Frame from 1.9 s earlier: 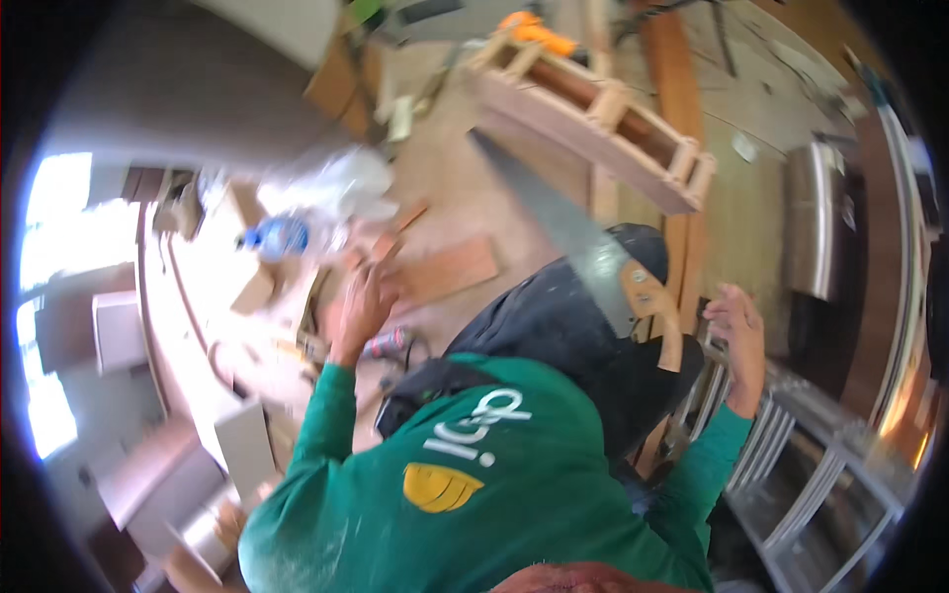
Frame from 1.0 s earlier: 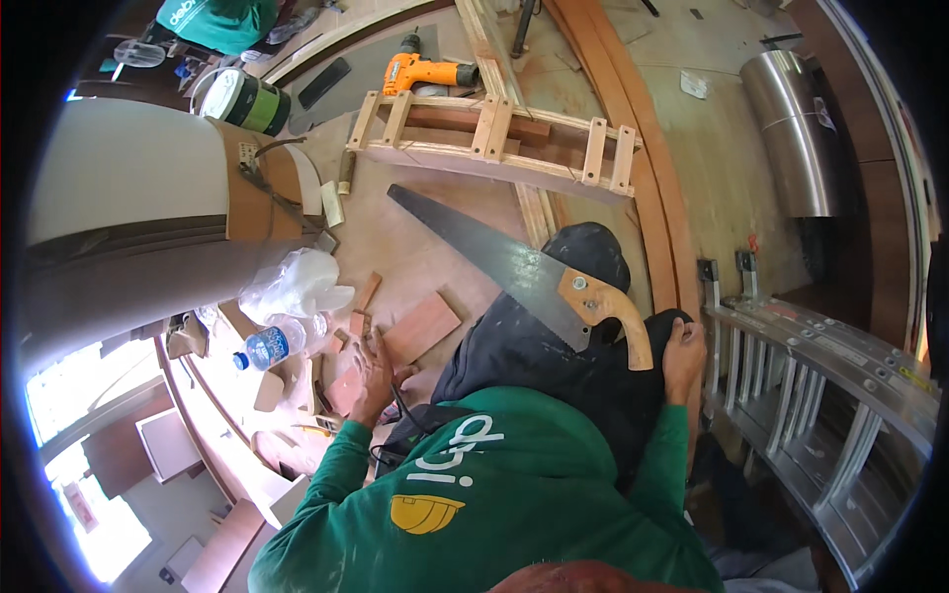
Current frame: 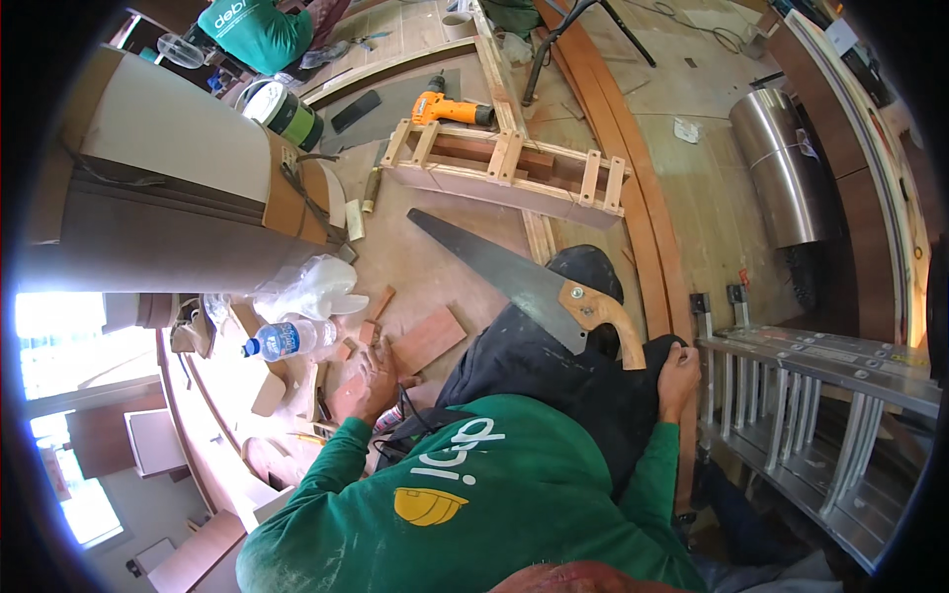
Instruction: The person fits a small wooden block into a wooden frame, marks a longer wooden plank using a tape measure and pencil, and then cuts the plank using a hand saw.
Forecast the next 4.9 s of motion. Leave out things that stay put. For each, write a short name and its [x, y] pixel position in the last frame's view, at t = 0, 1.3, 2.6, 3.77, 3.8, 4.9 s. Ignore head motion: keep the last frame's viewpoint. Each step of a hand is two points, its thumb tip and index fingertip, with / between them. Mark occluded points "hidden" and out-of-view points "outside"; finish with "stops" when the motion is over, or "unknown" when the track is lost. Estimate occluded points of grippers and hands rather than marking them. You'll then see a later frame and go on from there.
thin reddish wooden plank: [403, 354] [403, 354] [401, 358] [684, 250] [685, 253] [671, 227]
left hand: [419, 382]/[383, 342] [394, 126]/[378, 129] [419, 375]/[391, 333] [713, 299]/[763, 294] [715, 301]/[763, 298] [466, 154]/[471, 135]
right hand: [679, 343]/[678, 357] [596, 229]/[606, 214] [477, 350]/[483, 316] [776, 335]/[761, 312] [776, 328]/[759, 308] [744, 251]/[732, 249]

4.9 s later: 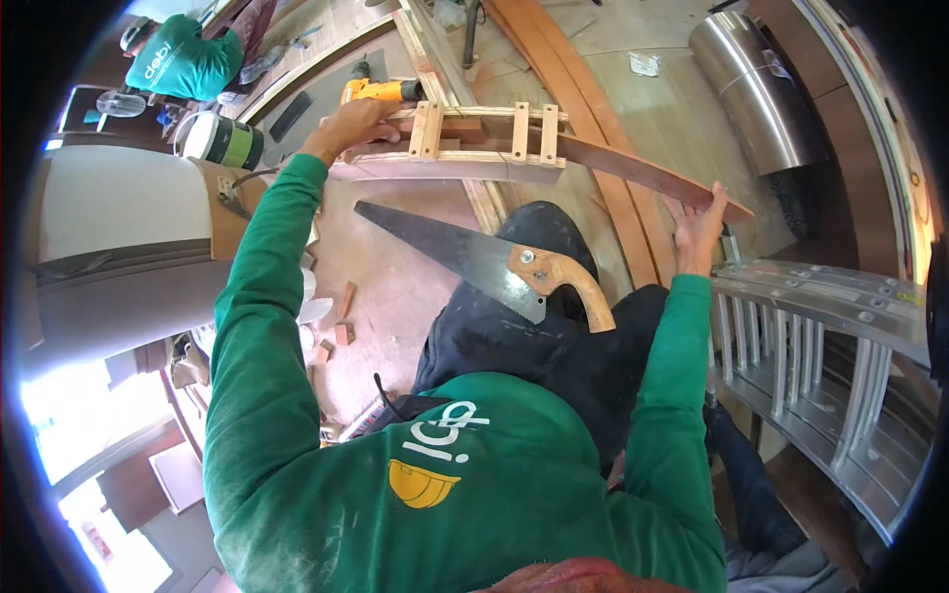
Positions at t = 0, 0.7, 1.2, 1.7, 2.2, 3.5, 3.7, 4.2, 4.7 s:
hand saw with wooden handle: [489, 262] [489, 262] [489, 262] [489, 262] [489, 262] [579, 199] [602, 157] [553, 187] [547, 207]
thin reddish wooden plank: [630, 168] [596, 159] [617, 166] [656, 212] [727, 234] [361, 338] stops
left hand: [394, 135]/[396, 113] [397, 133]/[400, 110] [396, 133]/[401, 109] [389, 141]/[394, 115] [385, 129]/[389, 96] [329, 237]/[319, 215] [373, 120]/[372, 92] [381, 134]/[375, 120] [401, 123]/[406, 106]
right hand: [717, 184]/[705, 182] [679, 170]/[660, 170] [698, 180]/[684, 177] [719, 218]/[703, 216] [810, 273]/[789, 254] [683, 324]/[693, 293] [682, 295]/[698, 269] [620, 281]/[640, 252] [621, 322]/[638, 288]

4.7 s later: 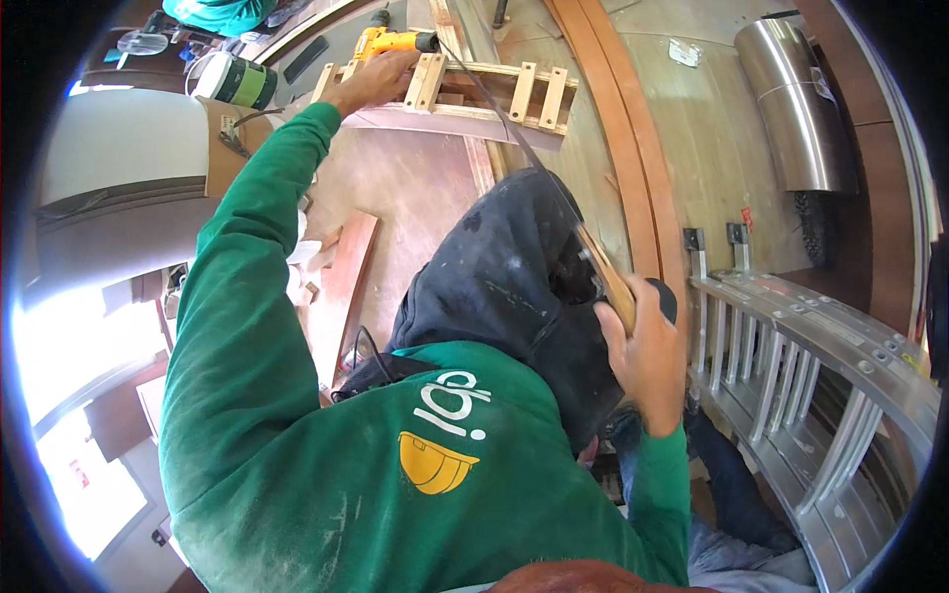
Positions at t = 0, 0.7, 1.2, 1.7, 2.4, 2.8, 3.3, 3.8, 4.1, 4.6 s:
hand saw with wooden handle: [543, 175] [535, 154] [543, 175] [498, 97] [509, 110] [543, 163] [491, 81] [499, 98] [534, 150] [491, 81]
wooden box frame with cross slats: [437, 98] [440, 63] stops
left hand: [412, 73]/[420, 57] [415, 43]/[428, 26] [411, 43]/[421, 27] [412, 44]/[419, 28] [420, 44]/[424, 33] [415, 47]/[417, 36] [420, 44]/[424, 25] stops
right hand: [601, 310]/[626, 277] [578, 291]/[605, 256] [599, 322]/[622, 281] [535, 187]/[554, 150] [547, 195]/[565, 159] [586, 283]/[605, 243] [537, 169]/[551, 137] [541, 192]/[559, 155] [573, 257]/[590, 215] [532, 170]/[548, 137]

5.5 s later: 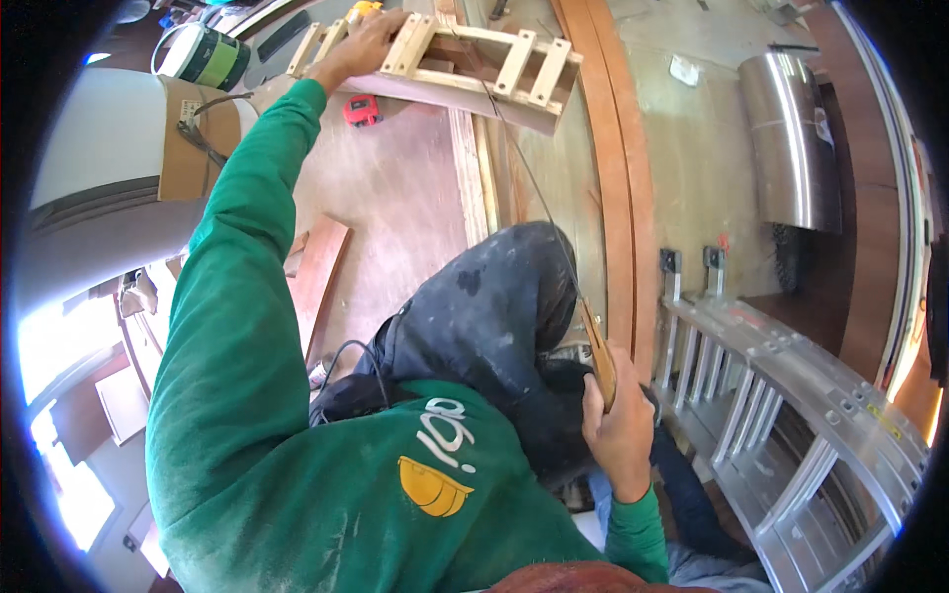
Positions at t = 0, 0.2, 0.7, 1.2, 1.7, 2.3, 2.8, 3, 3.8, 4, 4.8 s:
hand saw with wooden handle: [549, 215] [549, 187] [557, 173] [518, 118] [585, 205] [567, 236] [584, 209] [606, 228] [605, 224] [611, 232] [598, 229]
wooden box frame with cross slats: [430, 64] [422, 64] [426, 53] [426, 10] [444, 80] [415, 102] stops
thin reddish wooden plank: [313, 286] [313, 286] [313, 286] [313, 286] [313, 286] [313, 286] [321, 302] [342, 282] [319, 276] stops
printed sealant tube: hidden hidden hidden hidden hidden hidden hidden hidden [295, 396] [283, 387] [339, 183]
left hand: [401, 38]/[407, 17] [405, 38]/[412, 18] [416, 24]/[418, 9] outside [432, 52]/[438, 33] [328, 147]/[304, 110] [385, 274]/[364, 227] [390, 267]/[377, 223] [332, 385]/[316, 350] [323, 373]/[304, 343] [267, 359]/[247, 350]
right hand: [585, 368]/[611, 325] [595, 342]/[617, 301] [602, 320]/[623, 283] [552, 268]/[582, 220] [628, 364]/[641, 335] [624, 345]/[642, 310] [645, 345]/[660, 313] [652, 353]/[666, 325] [653, 344]/[666, 316] [652, 346]/[666, 318] [645, 343]/[659, 314]

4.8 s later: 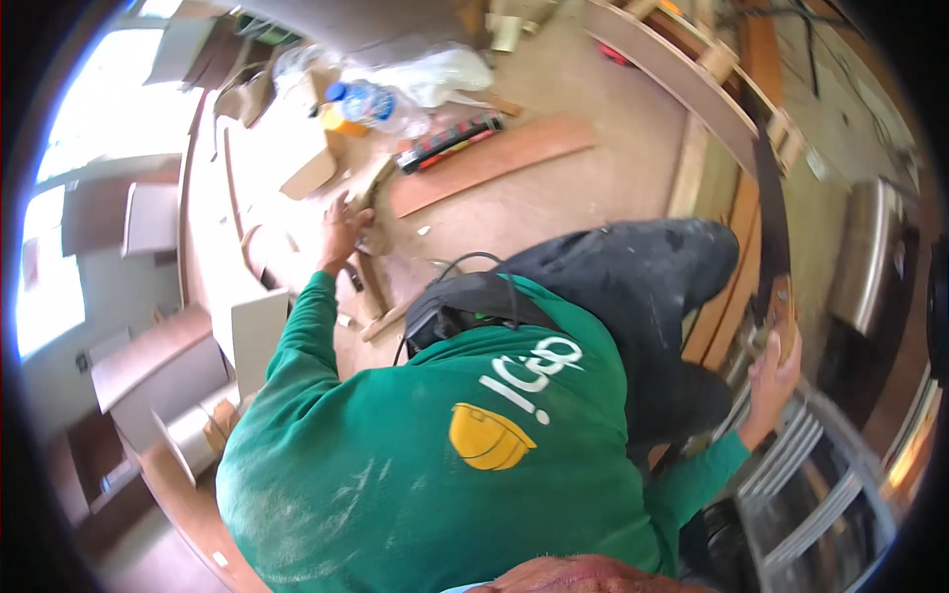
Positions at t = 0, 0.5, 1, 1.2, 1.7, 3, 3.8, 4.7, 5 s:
hand saw with wooden handle: [773, 237] [773, 234] [766, 233] [770, 234] [770, 232] [767, 234] [766, 253] [773, 180] [761, 262]
wooden box frame with cross slats: [701, 74] [701, 74] [701, 74] [701, 74] [701, 74] [690, 74] [688, 86] [693, 85] [678, 85]
short pale wooden batten: [371, 185] [395, 200] [615, 155] [658, 113] [652, 113] [608, 80] hidden hidden hidden
left hand: [372, 211]/[352, 193] [370, 226]/[366, 218] [581, 172]/[571, 158] [634, 150]/[627, 131] [634, 144]/[619, 131] [703, 63]/[691, 27] [693, 46]/[669, 29] [692, 49]/[695, 38] [679, 51]/[687, 40]
right hand: [777, 333]/[784, 321] [778, 326]/[787, 313] [769, 328]/[777, 315] [770, 328]/[779, 315] [772, 327]/[784, 313] [757, 332]/[771, 316] [758, 360]/[779, 325] [773, 258]/[779, 238] [759, 358]/[772, 334]

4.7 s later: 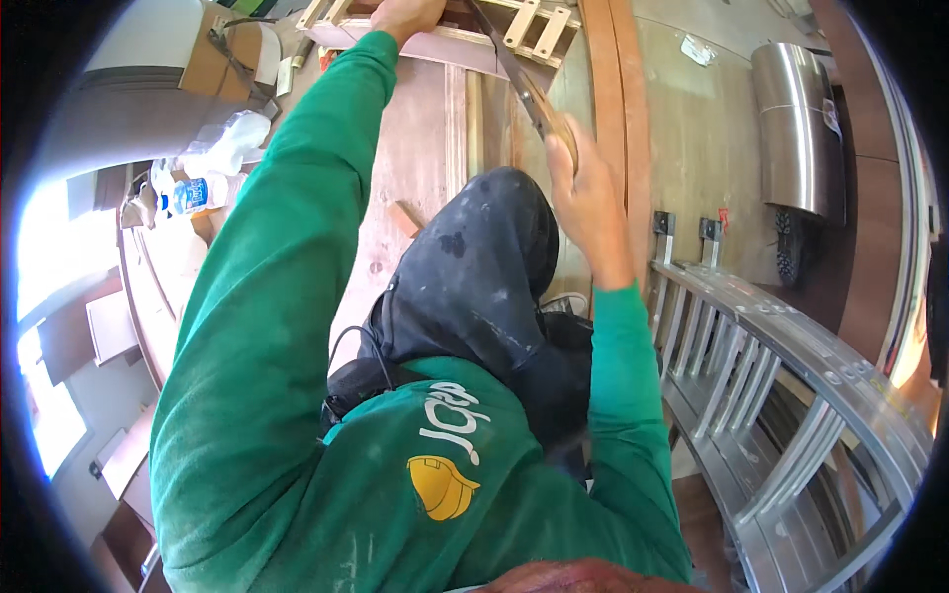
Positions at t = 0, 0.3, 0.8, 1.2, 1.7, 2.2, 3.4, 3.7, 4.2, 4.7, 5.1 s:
hand saw with wooden handle: [513, 71] [554, 171] [508, 85] [512, 72] [545, 155] [556, 176] [546, 163] [492, 35] [524, 110] [544, 159] [512, 91]
right hand: [557, 159]/[568, 131] [599, 287]/[612, 250] [551, 176]/[560, 144] [550, 160]/[561, 131] [584, 255]/[593, 219] [591, 281]/[604, 243] [586, 267]/[596, 229] [534, 126]/[546, 100] [566, 205]/[579, 175] [591, 276]/[601, 239] [554, 188]/[566, 157]

